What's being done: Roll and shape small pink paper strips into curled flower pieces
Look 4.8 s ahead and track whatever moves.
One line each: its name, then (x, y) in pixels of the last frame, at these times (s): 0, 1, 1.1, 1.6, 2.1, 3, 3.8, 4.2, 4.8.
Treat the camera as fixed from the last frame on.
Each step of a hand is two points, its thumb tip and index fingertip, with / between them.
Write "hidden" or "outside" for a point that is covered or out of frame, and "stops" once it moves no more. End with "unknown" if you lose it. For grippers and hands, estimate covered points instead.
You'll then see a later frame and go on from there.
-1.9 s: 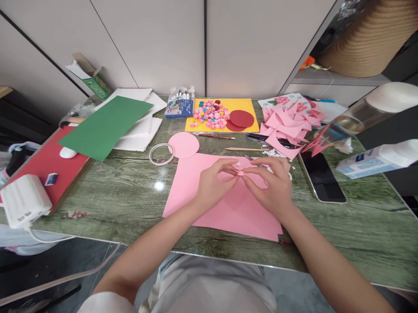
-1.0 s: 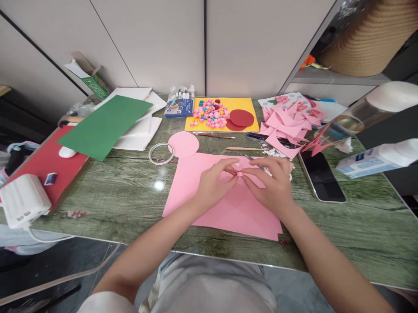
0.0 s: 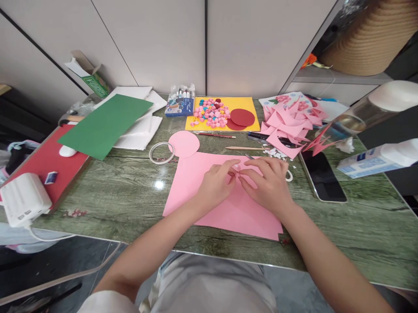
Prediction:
left hand: (232, 177)/(241, 163) (234, 177)/(240, 164) (235, 177)/(240, 164) (240, 178)/(236, 161) (233, 177)/(240, 166) (240, 175)/(236, 162) (245, 181)/(238, 162) (239, 177)/(242, 163) (243, 180)/(237, 160)
right hand: (244, 176)/(242, 174) (244, 176)/(243, 174) (245, 176)/(245, 174) (245, 175)/(245, 172) (245, 176)/(244, 174) (244, 175)/(244, 171) (250, 178)/(250, 173) stops

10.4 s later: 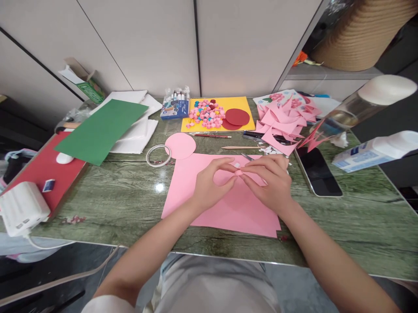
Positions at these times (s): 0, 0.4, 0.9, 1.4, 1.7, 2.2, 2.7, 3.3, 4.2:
left hand: (236, 178)/(234, 160) (236, 176)/(230, 159) (232, 176)/(237, 162) (238, 176)/(230, 160) (236, 176)/(230, 158) (233, 175)/(232, 159) (235, 178)/(235, 161) (235, 176)/(230, 159) (229, 176)/(236, 168)

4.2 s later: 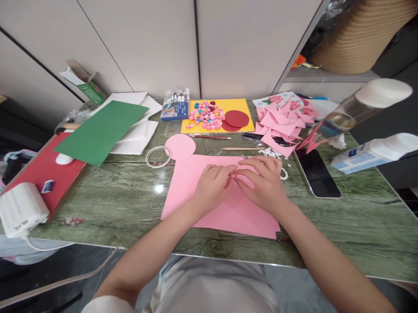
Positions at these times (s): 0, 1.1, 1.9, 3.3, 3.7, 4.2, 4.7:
left hand: (229, 177)/(236, 170) (237, 179)/(235, 169) (233, 177)/(238, 170) (237, 182)/(237, 171) (234, 180)/(236, 171) (238, 183)/(237, 170) (232, 180)/(238, 173)
right hand: (238, 177)/(237, 173) (244, 175)/(243, 171) (244, 176)/(243, 176) (246, 178)/(247, 176) (243, 178)/(245, 175) (246, 177)/(248, 176) (241, 178)/(243, 175)

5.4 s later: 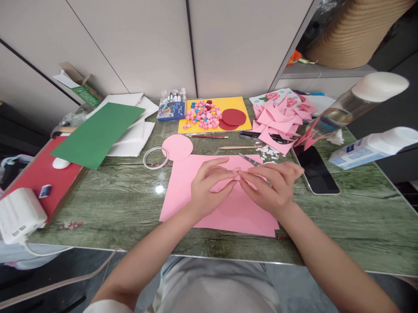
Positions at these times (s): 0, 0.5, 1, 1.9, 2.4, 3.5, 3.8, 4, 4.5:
right hand: (242, 176)/(243, 176) (241, 175)/(243, 174) (242, 176)/(244, 174) (241, 177)/(244, 174) (243, 177)/(244, 174) (248, 176)/(247, 172) (244, 176)/(243, 166) (245, 177)/(243, 168) (243, 179)/(243, 175)

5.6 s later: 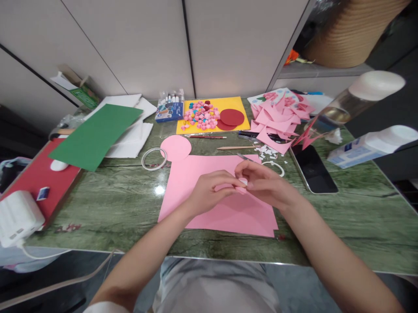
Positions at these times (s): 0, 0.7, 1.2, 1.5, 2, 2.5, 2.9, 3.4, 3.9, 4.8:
rolled pink paper strip: (240, 188) (237, 185) (239, 189) (241, 195) (241, 187) (233, 176) (234, 175) (236, 175) (233, 173) (232, 176)
left hand: (240, 193)/(245, 189) (237, 188)/(240, 185) (240, 192)/(242, 189) (240, 198)/(244, 195) (242, 190)/(246, 186) (230, 181)/(237, 176) (227, 183)/(237, 174) (233, 182)/(239, 175) (230, 175)/(230, 170) (232, 174)/(233, 174)
right hand: (246, 186)/(238, 175) (247, 185)/(245, 179) (242, 185)/(244, 187) (241, 188)/(244, 194) (279, 150)/(284, 134) (240, 183)/(237, 178) (242, 179)/(239, 179) (244, 177)/(244, 177) (241, 181)/(236, 179) (240, 181)/(239, 181)

